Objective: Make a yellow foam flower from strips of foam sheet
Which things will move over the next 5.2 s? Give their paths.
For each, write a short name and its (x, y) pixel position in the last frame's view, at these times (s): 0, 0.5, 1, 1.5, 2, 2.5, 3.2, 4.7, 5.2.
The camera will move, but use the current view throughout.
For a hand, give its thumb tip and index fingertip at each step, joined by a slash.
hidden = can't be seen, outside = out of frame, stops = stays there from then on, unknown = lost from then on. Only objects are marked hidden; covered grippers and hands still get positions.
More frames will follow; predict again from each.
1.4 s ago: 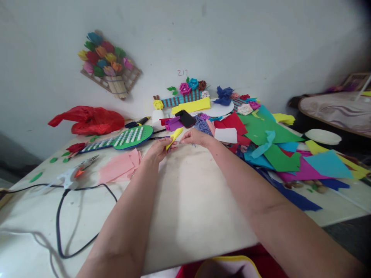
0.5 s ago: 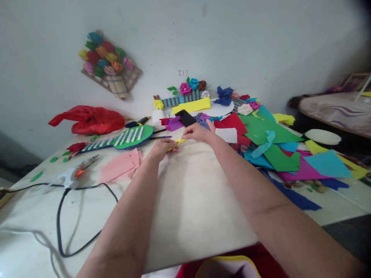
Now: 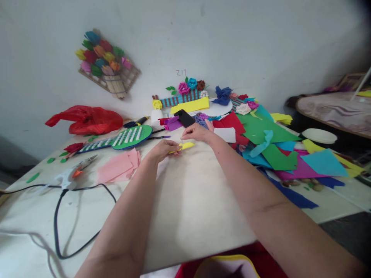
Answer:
pleated yellow foam strip: (180, 148) (182, 147) (183, 147) (184, 148) (183, 139) (176, 135) (175, 137) (183, 146) (185, 141)
thin white string: (181, 144) (184, 143) (184, 143) (184, 144) (182, 139) (176, 138) (176, 140) (183, 144) (184, 142)
left hand: (183, 148)/(181, 150) (184, 148)/(183, 150) (185, 147)/(183, 149) (185, 149)/(184, 151) (181, 141)/(181, 143) (175, 136)/(174, 137) (175, 137)/(174, 139) (184, 146)/(184, 147) (182, 143)/(183, 143)

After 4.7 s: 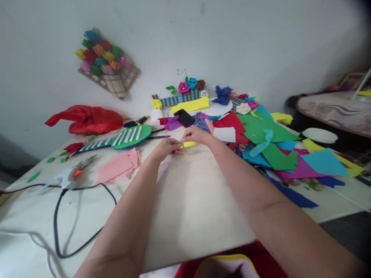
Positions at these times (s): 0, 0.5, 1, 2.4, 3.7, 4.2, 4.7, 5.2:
pleated yellow foam strip: (183, 146) (185, 140) (176, 130) (177, 134) (173, 131) (186, 132) (185, 132) (177, 133)
thin white string: (183, 144) (184, 142) (177, 131) (178, 136) (176, 132) (178, 132) (181, 133) (183, 133)
left hand: (184, 146)/(183, 147) (182, 143)/(183, 143) (175, 135)/(175, 133) (179, 138)/(181, 135) (174, 133)/(173, 133) (187, 136)/(189, 134) (187, 135)/(186, 137) (179, 135)/(178, 135)
right hand: (182, 141)/(182, 142) (186, 137)/(186, 138) (178, 131)/(179, 133) (179, 138)/(179, 139) (187, 120)/(189, 126) unknown

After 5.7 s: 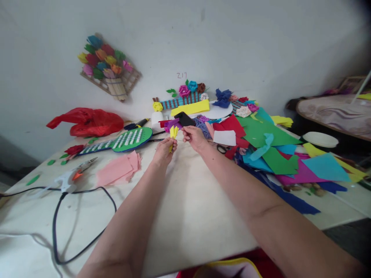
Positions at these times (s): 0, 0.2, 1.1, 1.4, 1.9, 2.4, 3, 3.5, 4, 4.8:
pleated yellow foam strip: (173, 137) (172, 138) (173, 144) (186, 149) (177, 136) (174, 133) (177, 137) (176, 144) (179, 148) (179, 147)
thin white string: (179, 137) (178, 138) (174, 141) (177, 141) (179, 138) (177, 135) (178, 139) (178, 145) stops
left hand: (175, 140)/(174, 139) (175, 139)/(173, 140) (178, 146)/(178, 146) (184, 153)/(184, 152) (178, 141)/(177, 135) (175, 138)/(174, 135) (179, 141)/(181, 139) (184, 146)/(183, 145) (184, 148)/(184, 149) (180, 146)/(185, 147)
right hand: (183, 128)/(183, 130) (181, 128)/(182, 131) (173, 137)/(175, 141) (176, 136)/(177, 140) (186, 131)/(185, 131) (184, 126)/(188, 131) (179, 137)/(181, 135) (178, 142)/(180, 141) stops

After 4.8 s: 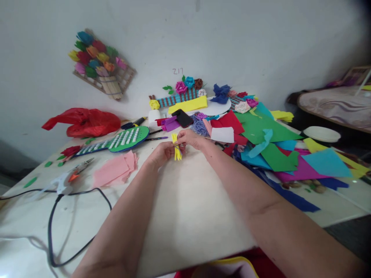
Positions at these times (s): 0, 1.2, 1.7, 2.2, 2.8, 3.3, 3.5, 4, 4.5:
pleated yellow foam strip: (176, 146) (186, 147) (190, 149) (189, 148) (180, 145) (174, 146) stops
thin white string: (177, 145) hidden (191, 149) (190, 148) (186, 141) (179, 142) (180, 140) (175, 144) (176, 142)
left hand: (176, 145)/(182, 146) (192, 147)/(193, 150) (197, 148)/(196, 152) (196, 147)/(195, 152) (185, 142)/(185, 143) (178, 144)/(179, 144) (177, 144)/(176, 144) (175, 141)/(176, 142) (175, 144)/(178, 143)

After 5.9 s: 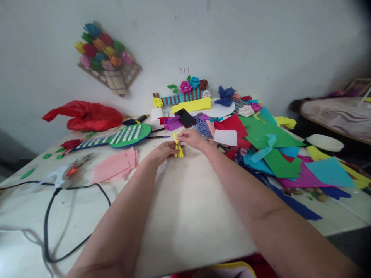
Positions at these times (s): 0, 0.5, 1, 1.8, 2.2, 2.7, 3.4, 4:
pleated yellow foam strip: (178, 146) (180, 147) (180, 150) (181, 153) stops
left hand: (181, 153)/(184, 145) (182, 154)/(184, 150) (181, 152)/(179, 141) (180, 153)/(177, 148) (182, 152)/(183, 152) (180, 148)/(179, 148) (177, 147)/(177, 146) (178, 145)/(177, 146)
right hand: (177, 139)/(179, 142) (177, 139)/(178, 142) (176, 140)/(179, 142) (177, 143)/(178, 145) (178, 142)/(179, 145) (178, 143)/(179, 144) (179, 144)/(179, 147) (181, 148)/(178, 144)

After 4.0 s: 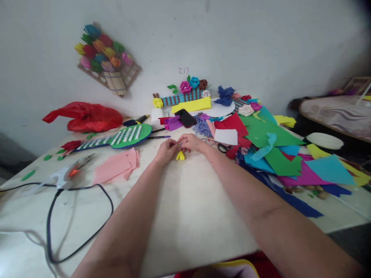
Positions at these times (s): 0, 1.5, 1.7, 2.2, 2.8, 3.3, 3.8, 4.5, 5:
right hand: (182, 148)/(178, 143) (177, 143)/(180, 144) stops

